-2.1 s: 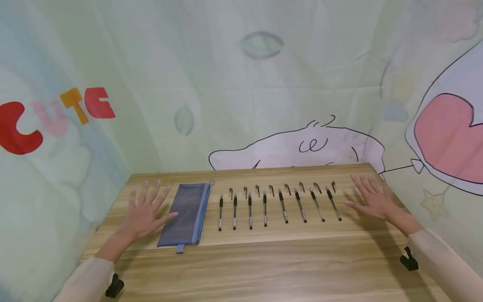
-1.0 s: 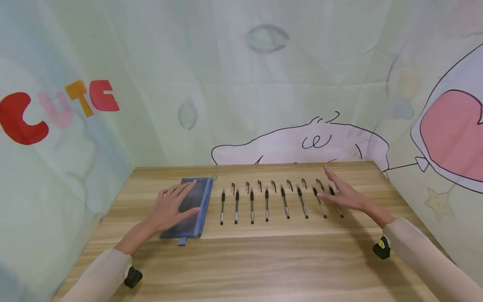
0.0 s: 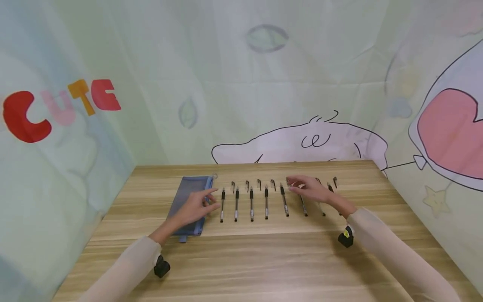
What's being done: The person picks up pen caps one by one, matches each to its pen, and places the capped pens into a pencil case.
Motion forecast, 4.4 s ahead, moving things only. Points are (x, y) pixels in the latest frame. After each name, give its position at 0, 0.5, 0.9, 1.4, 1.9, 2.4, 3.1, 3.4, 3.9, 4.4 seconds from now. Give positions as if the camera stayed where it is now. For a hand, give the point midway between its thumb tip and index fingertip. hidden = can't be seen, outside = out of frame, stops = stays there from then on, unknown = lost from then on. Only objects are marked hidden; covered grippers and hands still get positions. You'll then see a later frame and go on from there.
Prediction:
pen cap with black clip: (233, 186) (233, 186) (233, 186) (233, 186) (233, 186) (233, 186) (233, 186) (233, 186) (233, 184) (234, 176)
right hand: (278, 182) (265, 180) (256, 178) (249, 178) (247, 177) (243, 177) (222, 179) (222, 182) (224, 187) (224, 176)

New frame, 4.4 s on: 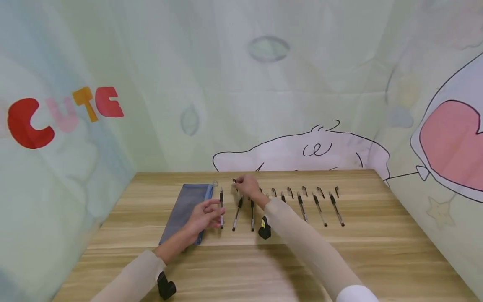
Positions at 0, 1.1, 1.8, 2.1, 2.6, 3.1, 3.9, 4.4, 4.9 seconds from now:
black gel pen: (222, 208) (239, 208) (251, 210) (251, 209) (251, 209) (252, 207) (251, 205) (242, 204) (227, 204)
pen cap with black clip: (235, 183) (260, 176) (256, 178) (255, 180) (253, 185) (253, 184) (254, 184) (246, 184) (229, 183)
left hand: (215, 204) (232, 204) (244, 205) (244, 204) (244, 205) (245, 202) (245, 202) (236, 200) (220, 200)
right hand: (225, 183) (249, 175) (245, 178) (245, 179) (244, 185) (244, 183) (243, 184) (249, 183) (256, 184)

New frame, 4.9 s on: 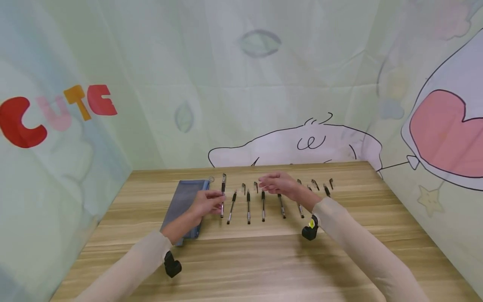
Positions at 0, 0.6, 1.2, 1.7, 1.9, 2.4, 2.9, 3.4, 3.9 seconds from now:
black gel pen: (223, 199) (214, 203) (216, 206) stops
pen cap with black clip: (224, 179) (219, 185) (218, 191) stops
left hand: (216, 196) (208, 199) (211, 205) (213, 198) (218, 199) (226, 202) stops

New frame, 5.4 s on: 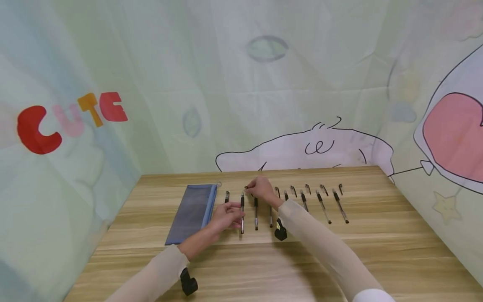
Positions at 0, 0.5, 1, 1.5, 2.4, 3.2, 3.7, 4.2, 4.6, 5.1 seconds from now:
black gel pen: (242, 211) (249, 210) (258, 209) (261, 211) (265, 214) (262, 212) (260, 212) (263, 208) (257, 207) (244, 207)
pen cap with black clip: (248, 190) (260, 178) (269, 179) (271, 180) (267, 185) (264, 189) (265, 189) (265, 185) (260, 185) (246, 187)
left hand: (234, 209) (241, 206) (249, 206) (254, 206) (257, 208) (256, 209) (255, 208) (256, 205) (250, 205) (238, 203)
right hand: (238, 189) (251, 179) (259, 180) (260, 181) (258, 184) (255, 188) (255, 190) (255, 186) (255, 186) (261, 189)

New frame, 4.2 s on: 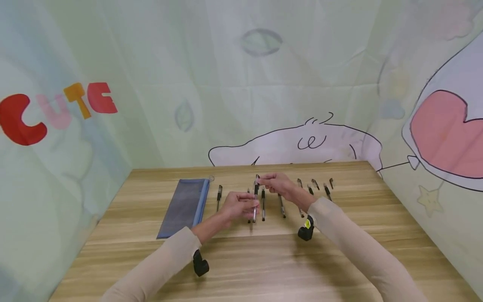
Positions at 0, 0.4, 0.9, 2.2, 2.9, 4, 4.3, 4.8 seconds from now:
black gel pen: (255, 202) (250, 202) (237, 201) (231, 206) stops
pen cap with black clip: (257, 180) (252, 180) (239, 182) (233, 190) stops
left hand: (249, 199) (243, 200) (230, 198) (225, 198) (242, 201) (241, 200) (236, 200) (236, 202)
right hand: (248, 181) (248, 180) (254, 183) (257, 186) (261, 186) (265, 185) (266, 182) (255, 176)

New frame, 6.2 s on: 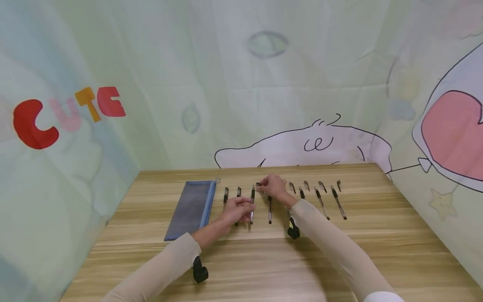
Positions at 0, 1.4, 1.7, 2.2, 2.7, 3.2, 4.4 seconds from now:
black gel pen: (252, 205) (271, 202) (270, 203) (269, 203) (264, 204) (266, 204) (258, 202)
pen cap with black clip: (259, 185) (276, 174) (273, 176) (270, 180) (266, 183) (266, 182) (257, 183)
left hand: (246, 202) (263, 200) (263, 201) (262, 200) (258, 200) (260, 200) (251, 201)
right hand: (249, 185) (265, 174) (263, 175) (259, 181) (255, 184) (255, 184) (262, 188)

